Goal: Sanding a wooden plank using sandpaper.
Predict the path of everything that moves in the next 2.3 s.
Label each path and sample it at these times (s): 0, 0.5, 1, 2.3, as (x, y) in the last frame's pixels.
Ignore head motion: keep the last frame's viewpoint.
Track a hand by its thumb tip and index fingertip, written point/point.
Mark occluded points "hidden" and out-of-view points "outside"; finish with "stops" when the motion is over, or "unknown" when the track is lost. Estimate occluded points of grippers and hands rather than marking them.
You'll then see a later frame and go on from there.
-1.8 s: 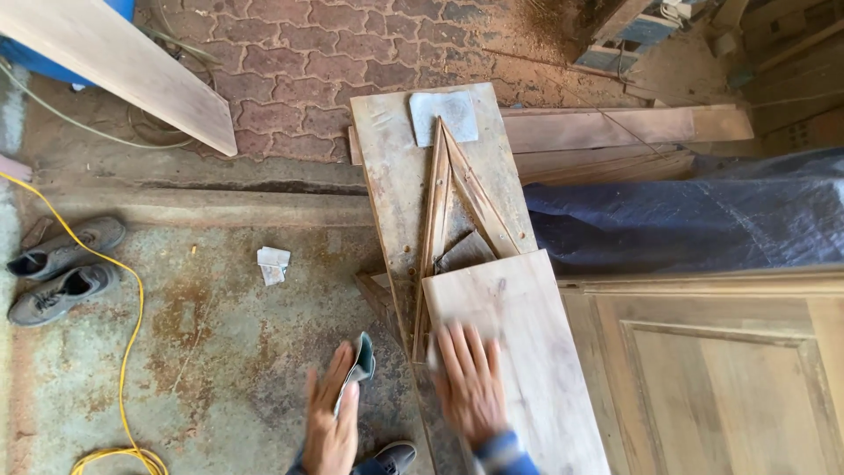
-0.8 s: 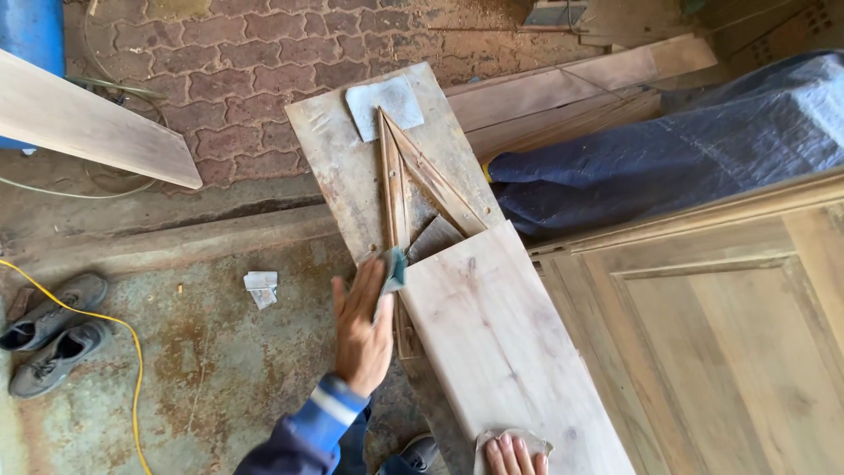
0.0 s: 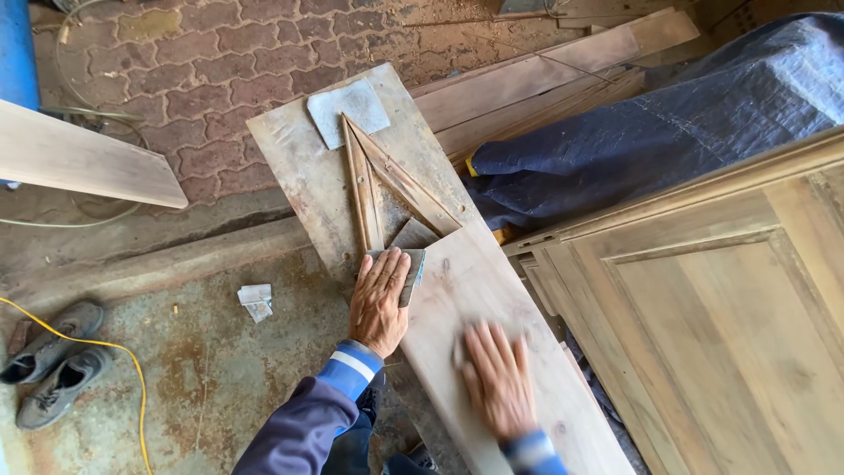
worn brown sandpaper: (483, 351) (524, 405) (522, 382) (501, 262)
right hand: (468, 371)/(473, 334) (495, 412)/(506, 376) (502, 395)/(506, 361) (476, 279)/(482, 244)

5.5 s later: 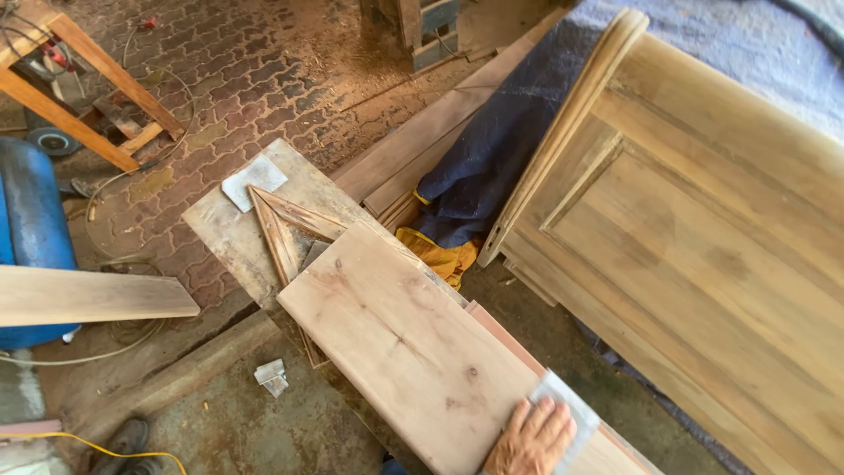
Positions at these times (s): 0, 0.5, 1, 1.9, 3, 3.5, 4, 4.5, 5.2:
folded blue-grey sandpaper: (561, 417) (437, 320) (330, 263) (330, 265) (328, 263) (329, 264) (330, 265) (325, 268) (250, 306)
worn brown sandpaper: hidden hidden hidden (475, 361) (513, 403) (503, 366) (502, 347) (418, 291) (349, 275)
left hand: (545, 431)/(556, 401) (439, 367)/(442, 333) (343, 290)/(334, 254) (345, 292)/(337, 254) (345, 287)/(337, 252) (344, 289)/(337, 254) (343, 292)/(338, 254) (336, 302)/(328, 259) (250, 330)/(233, 303)

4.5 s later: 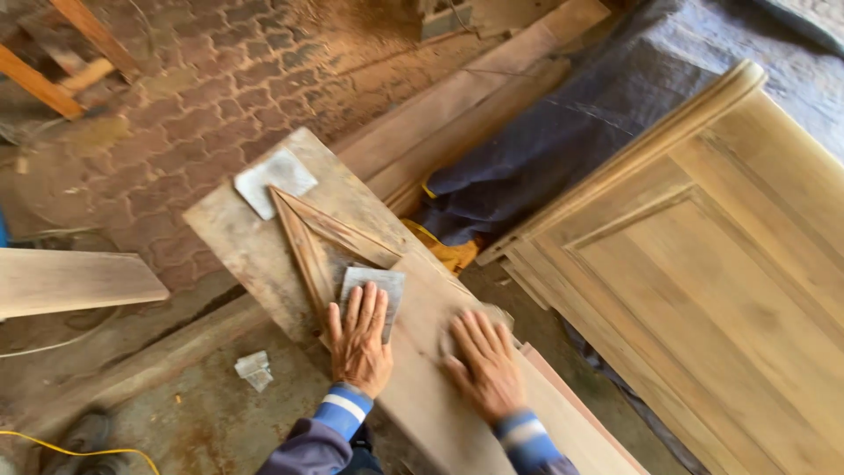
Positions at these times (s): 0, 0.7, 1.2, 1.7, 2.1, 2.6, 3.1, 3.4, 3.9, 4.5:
folded blue-grey sandpaper: (373, 300) (287, 342) (286, 342) (276, 352) (265, 391) (258, 419) (261, 430) (262, 454) outside (223, 468)
worn brown sandpaper: (477, 334) (405, 313) (377, 304) (367, 306) (434, 407) (439, 430) (399, 386) (356, 359) (417, 399) (417, 399)
left hand: (383, 339)/(379, 291) (288, 371)/(268, 340) (279, 371)/(262, 341) (279, 390)/(259, 358) (274, 420)/(253, 394) (261, 448)/(242, 423) (264, 468)/(242, 441) outside/(244, 459) outside outside
right hand: (454, 366)/(467, 326) (392, 337)/(398, 296) (359, 342)/(368, 299) (349, 350)/(357, 302) (419, 423)/(415, 397) (422, 431)/(411, 422) (397, 407)/(373, 380) (375, 373)/(332, 360) (412, 423)/(391, 393) (407, 434)/(394, 392)

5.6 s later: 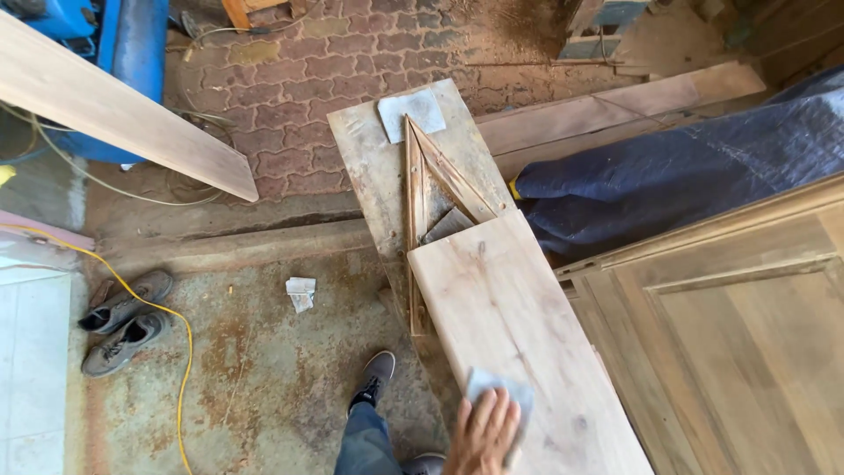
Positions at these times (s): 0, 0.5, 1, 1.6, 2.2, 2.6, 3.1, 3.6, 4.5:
folded blue-grey sandpaper: (498, 406) (505, 388) (518, 292) (534, 246) (538, 278) stops
worn brown sandpaper: hidden hidden hidden (524, 460) (516, 466) (473, 373) (473, 360) (459, 357) outside
left hand: (515, 423)/(506, 389) (513, 391)/(513, 368) (525, 324)/(530, 286) (520, 277)/(554, 255) (508, 291)/(548, 294) (504, 295)/(542, 304) (504, 293)/(544, 301) stops

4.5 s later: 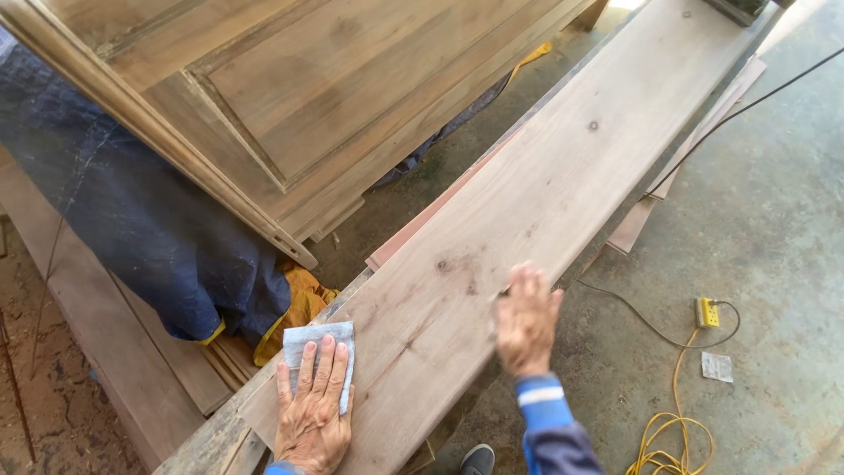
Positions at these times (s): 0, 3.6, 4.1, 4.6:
folded blue-grey sandpaper: (319, 359) hidden (470, 386) (432, 410)
worn brown sandpaper: (516, 307) (631, 161) (611, 187) (492, 319)
right hand: (497, 304)/(517, 269) (638, 144)/(653, 121) (603, 177)/(629, 142) (494, 305)/(485, 271)

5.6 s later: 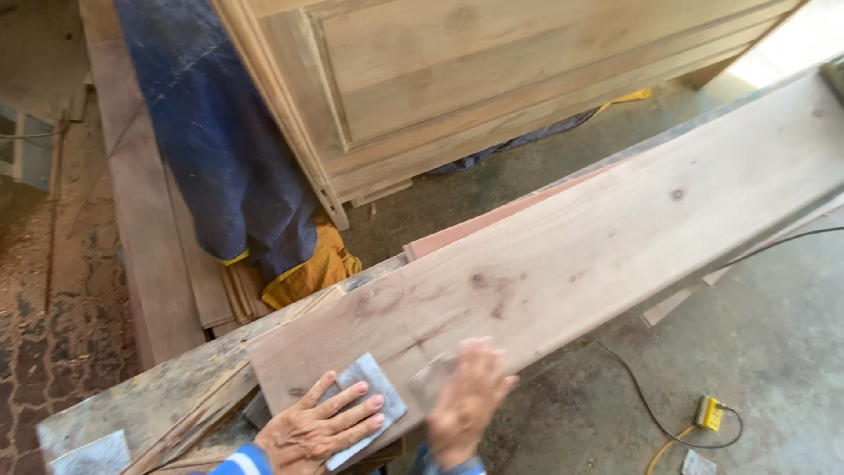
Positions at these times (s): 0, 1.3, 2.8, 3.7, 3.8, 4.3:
folded blue-grey sandpaper: (360, 406) (439, 334) (456, 332) (638, 241) (596, 263) (331, 407)
worn brown sandpaper: (443, 379) (560, 247) hidden (709, 206) (709, 204) (400, 323)
left hand: (346, 453)/(382, 419) (454, 356)/(460, 335) (467, 365)/(478, 330) (635, 273)/(652, 239) (591, 298)/(612, 262) (368, 428)/(350, 388)
right hand: (469, 368)/(487, 337) (549, 239)/(560, 198) (584, 239)/(605, 203) (716, 191)/(734, 169) (716, 191)/(733, 169) (389, 346)/(388, 300)

